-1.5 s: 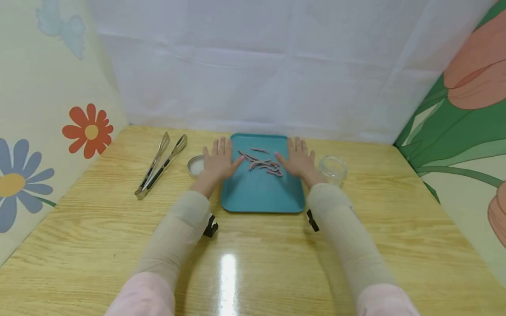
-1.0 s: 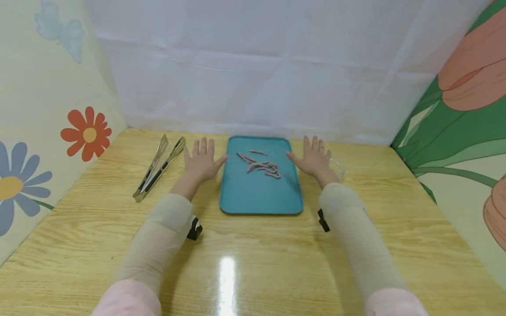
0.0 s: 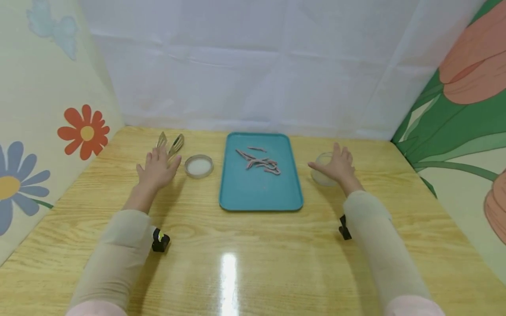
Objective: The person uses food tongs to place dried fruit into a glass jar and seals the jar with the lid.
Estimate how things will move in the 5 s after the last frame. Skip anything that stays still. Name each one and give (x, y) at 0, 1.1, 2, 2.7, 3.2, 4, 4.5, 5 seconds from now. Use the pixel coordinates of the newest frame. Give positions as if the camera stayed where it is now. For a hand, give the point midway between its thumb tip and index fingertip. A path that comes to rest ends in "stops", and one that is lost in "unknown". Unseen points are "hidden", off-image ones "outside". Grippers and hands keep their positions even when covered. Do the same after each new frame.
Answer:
metal food tongs: (164, 153) (161, 160) (159, 159) (158, 153) (174, 146) (201, 154) (216, 162) (221, 167)
left hand: (162, 150) (145, 176) (136, 179) (138, 172) (150, 165) (174, 168) (189, 175) (195, 179)
right hand: (315, 153) (323, 164) unknown

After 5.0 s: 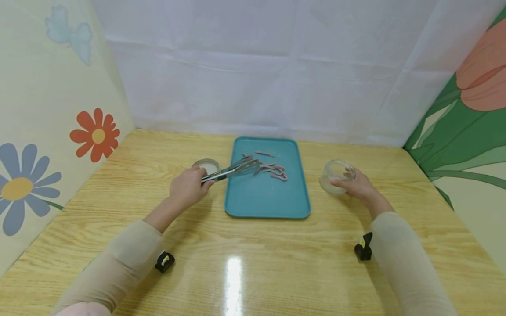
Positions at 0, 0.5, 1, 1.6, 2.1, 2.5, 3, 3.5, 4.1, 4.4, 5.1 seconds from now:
metal food tongs: (226, 172) (228, 174) (227, 174) (225, 170) (228, 166) (236, 160) (252, 155) (275, 157) (292, 163) (297, 165) (303, 167)
pink dried fruit strip: hidden hidden (263, 166) (261, 163) (265, 154) (272, 145) (291, 141) (314, 144) (332, 154) (337, 159) (341, 166)
left hand: (201, 183) (201, 185) (200, 185) (200, 182) (203, 180) (212, 172) (228, 168) (249, 169) (265, 173) (270, 174) (276, 175)

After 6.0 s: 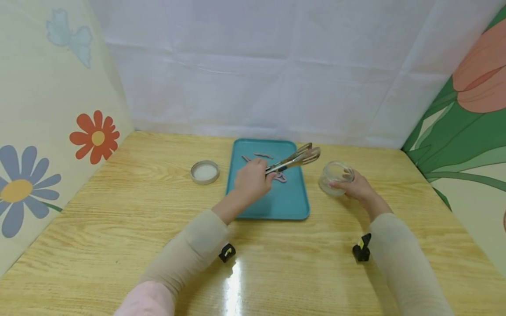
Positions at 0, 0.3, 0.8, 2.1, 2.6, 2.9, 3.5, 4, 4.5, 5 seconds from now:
metal food tongs: (289, 162) (277, 159) (262, 159) (253, 170) (252, 170) (252, 169) (251, 167) (255, 160) (265, 155) (280, 152)
pink dried fruit strip: hidden hidden hidden hidden (275, 168) (275, 167) (275, 163) (281, 153) (292, 144) (311, 141)
left hand: (262, 173) (251, 171) (238, 169) (229, 178) (227, 179) (228, 179) (228, 176) (233, 171) (242, 166) (257, 164)

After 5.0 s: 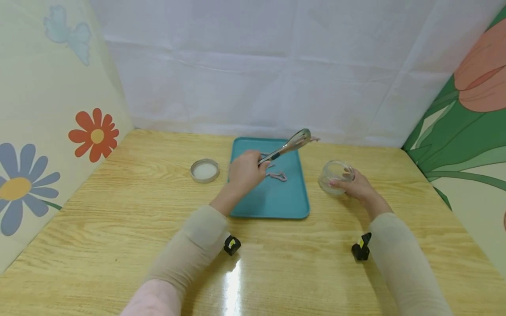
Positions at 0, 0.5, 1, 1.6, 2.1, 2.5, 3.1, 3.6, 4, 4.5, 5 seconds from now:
metal food tongs: (281, 151) (300, 159) (308, 168) (309, 169) (299, 165) (278, 158) (249, 161) (244, 169) (242, 174) stops
pink dried fruit strip: (311, 140) (333, 146) (341, 159) hidden hidden hidden hidden hidden hidden hidden hidden
left hand: (257, 163) (276, 171) (284, 180) (283, 183) (275, 177) (256, 172) (225, 175) (218, 183) (217, 187) stops

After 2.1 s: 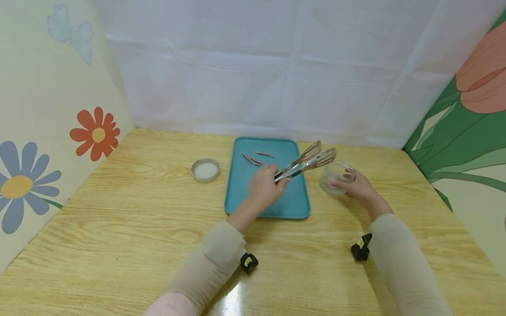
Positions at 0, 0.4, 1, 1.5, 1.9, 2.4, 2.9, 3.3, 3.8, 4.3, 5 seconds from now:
metal food tongs: (300, 165) (279, 159) (250, 160) (245, 169) (243, 174) (242, 176) (242, 176) (240, 177) (241, 173) (248, 165) (266, 158)
pink dried fruit strip: (268, 168) (268, 168) (268, 168) (268, 168) (268, 168) (268, 168) (268, 168) (268, 169) (269, 165) (276, 156) (296, 146)
left hand: (276, 177) (257, 172) (226, 175) (219, 183) (218, 187) (218, 188) (217, 189) (216, 189) (217, 186) (225, 178) (244, 172)

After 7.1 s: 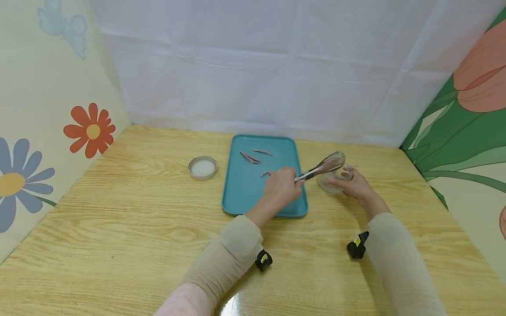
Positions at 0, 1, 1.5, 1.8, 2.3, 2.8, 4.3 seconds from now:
metal food tongs: (315, 171) (307, 161) (288, 155) (277, 155) (257, 160) (242, 169) (241, 179)
left hand: (291, 183) (282, 176) (265, 172) (254, 170) (234, 174) (217, 183) (216, 190)

